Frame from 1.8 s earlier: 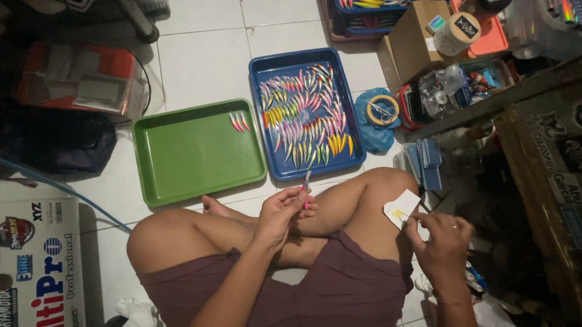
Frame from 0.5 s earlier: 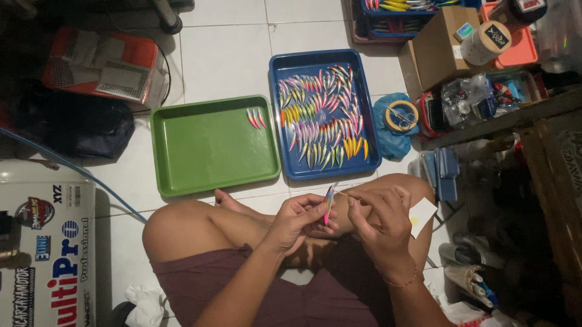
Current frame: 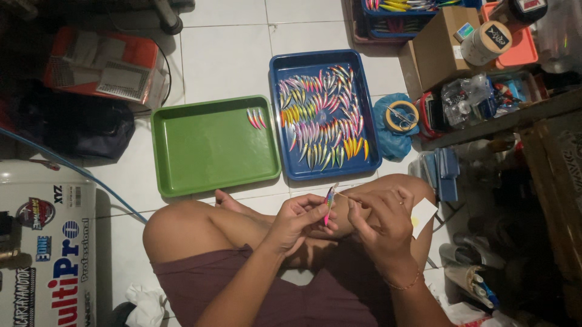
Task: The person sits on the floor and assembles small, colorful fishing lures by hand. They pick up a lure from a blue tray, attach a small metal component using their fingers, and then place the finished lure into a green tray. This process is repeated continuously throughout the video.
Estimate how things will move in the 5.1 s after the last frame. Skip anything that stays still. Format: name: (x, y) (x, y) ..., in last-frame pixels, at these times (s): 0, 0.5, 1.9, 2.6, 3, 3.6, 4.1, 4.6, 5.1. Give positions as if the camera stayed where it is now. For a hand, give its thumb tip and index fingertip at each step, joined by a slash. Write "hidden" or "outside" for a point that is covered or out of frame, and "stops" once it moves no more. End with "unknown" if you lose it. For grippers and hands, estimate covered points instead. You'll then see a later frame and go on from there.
pink and blue fishing lure: (329, 203) (326, 195) (328, 201) (319, 192) (319, 192) (319, 191) (314, 180) (243, 125) (246, 123)
thin wooden toothpick: (348, 196) (391, 198) (380, 201) (337, 189) (336, 188) (335, 189) (352, 177) (316, 175) (314, 172)
left hand: (327, 210)/(333, 205) (325, 209)/(322, 201) (324, 205)/(331, 204) (322, 203)/(311, 197) (323, 203)/(311, 197) (323, 202)/(314, 194) (315, 193)/(309, 185) (243, 128)/(245, 127) (240, 126)/(244, 125)
right hand: (351, 201)/(351, 201) (400, 206)/(404, 200) (378, 202)/(378, 199) (343, 194)/(342, 191) (343, 192)/(342, 191) (339, 194)/(337, 189) (365, 181)/(360, 182) (325, 175)/(320, 179) (322, 172)/(317, 177)

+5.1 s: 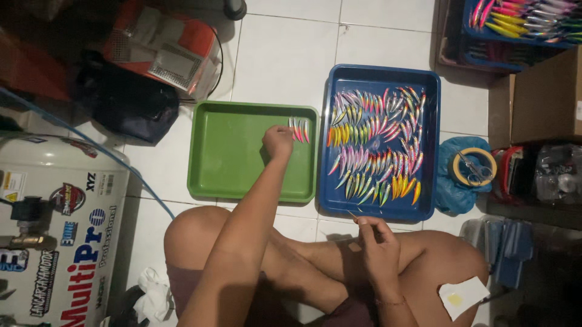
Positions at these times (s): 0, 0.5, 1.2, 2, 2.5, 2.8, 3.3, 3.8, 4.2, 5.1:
pink and blue fishing lure: hidden hidden (345, 181) (347, 239) (349, 243) (350, 243) (352, 245) (356, 254) (360, 259) (360, 264)
thin wooden toothpick: (354, 216) (366, 210) (381, 206) (482, 313) (473, 322) (473, 321) (471, 324) (460, 315) (386, 291) (379, 283)
left hand: (285, 132)/(290, 131) (340, 166)/(332, 158) (352, 195)/(341, 178) (349, 246)/(347, 235) (350, 251)/(346, 241) (349, 251)/(347, 241) (351, 253)/(349, 243) (358, 266)/(353, 253) (360, 274)/(356, 261) (362, 278)/(358, 265)
right hand: (364, 219)/(356, 222) (376, 215)/(370, 213) (382, 211)/(385, 207) (478, 311)/(483, 311) outside outside outside (463, 321)/(462, 316) (390, 295)/(392, 292) (387, 289)/(386, 282)

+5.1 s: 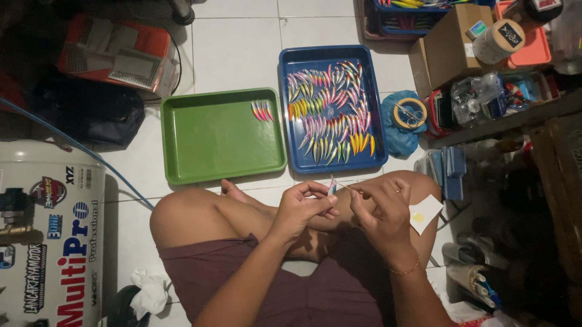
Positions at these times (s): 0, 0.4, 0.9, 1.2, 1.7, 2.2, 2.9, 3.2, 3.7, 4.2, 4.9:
pink and blue fishing lure: (332, 190) (332, 189) (328, 185) (325, 180) (329, 184) (333, 191) stops
thin wooden toothpick: (346, 187) (349, 190) (399, 192) (429, 220) (428, 221) (395, 198) (347, 183) (346, 183) (347, 182) (347, 183) (352, 183)
left hand: (335, 199)/(331, 193) (335, 199)/(331, 193) (332, 194)/(329, 186) (328, 188)/(324, 185) (325, 187)/(328, 184) (331, 190)/(337, 189) stops
right hand: (353, 190)/(351, 184) (351, 193)/(350, 189) (407, 198)/(409, 193) (433, 229)/(435, 224) (433, 228)/(435, 226) (404, 205)/(405, 202) (353, 185)/(353, 180) (351, 187)/(351, 182) (351, 187)/(351, 183) (351, 187)/(350, 184) (355, 186)/(355, 181)

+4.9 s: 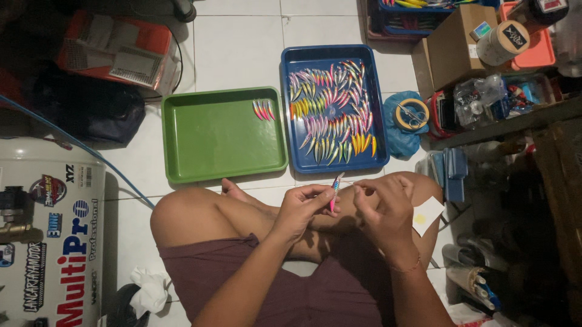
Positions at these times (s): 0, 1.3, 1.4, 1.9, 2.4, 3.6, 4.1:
pink and blue fishing lure: (335, 193) (250, 112) stops
purple and pink fishing lure: (305, 142) (305, 142) (305, 142) (302, 141) (298, 140) (320, 186) (323, 189)
thin wooden toothpick: (353, 183) (324, 170) (324, 170) (333, 165) (342, 165) (426, 221) (390, 201)
left hand: (334, 191)/(337, 189) (249, 114)/(252, 113) (245, 110)/(250, 112) (308, 144)/(302, 141) (304, 136)/(294, 133) (322, 195)/(321, 187) (326, 199)/(322, 193)
right hand: (356, 187)/(356, 182) (330, 173)/(328, 175) (331, 172)/(328, 174) (338, 169)/(336, 171) (346, 171)/(347, 167) (431, 227)/(432, 227) (392, 201)/(391, 200)

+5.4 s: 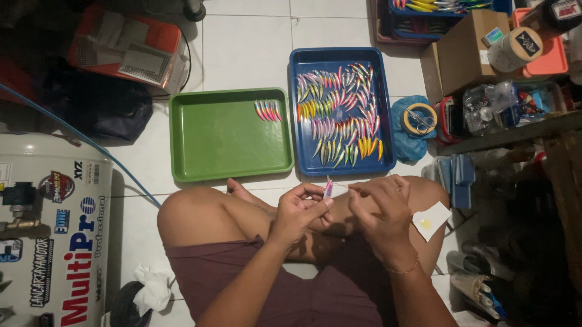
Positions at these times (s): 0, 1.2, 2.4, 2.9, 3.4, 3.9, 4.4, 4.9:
purple and pink fishing lure: (327, 193) (303, 192) (319, 197) (320, 198) (320, 197) (320, 198) (315, 211) (319, 202)
thin wooden toothpick: (345, 186) (438, 235) (336, 192) (333, 190) (333, 192) (332, 191) (326, 206) (333, 198)
left hand: (331, 200)/(328, 192) (306, 199)/(301, 194) (314, 199)/(326, 196) (315, 202)/(328, 197) (316, 202)/(329, 197) (315, 203)/(327, 198) (312, 217)/(324, 209) (315, 208)/(328, 204)
right hand: (351, 191)/(350, 186) (444, 244)/(447, 244) (343, 196)/(339, 191) (340, 193)/(336, 190) (338, 197)/(337, 194) (337, 197)/(336, 194) (332, 210)/(331, 211) (335, 203)/(332, 201)

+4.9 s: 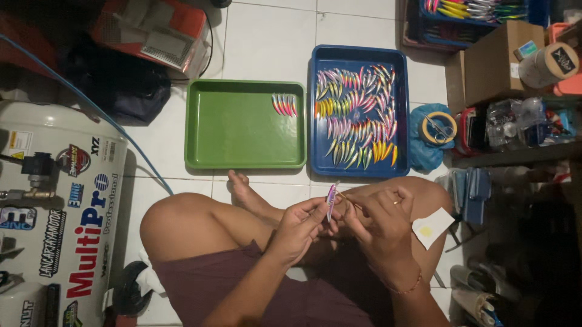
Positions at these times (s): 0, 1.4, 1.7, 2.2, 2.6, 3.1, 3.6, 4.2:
thin wooden toothpick: (347, 199) (417, 215) (438, 234) (440, 235) (395, 218) (351, 202) stops
right hand: (349, 204)/(347, 201) (420, 220)/(420, 215) (444, 239)/(446, 240) (447, 242)/(449, 244) (403, 222)/(404, 221) (358, 208)/(359, 207) stops

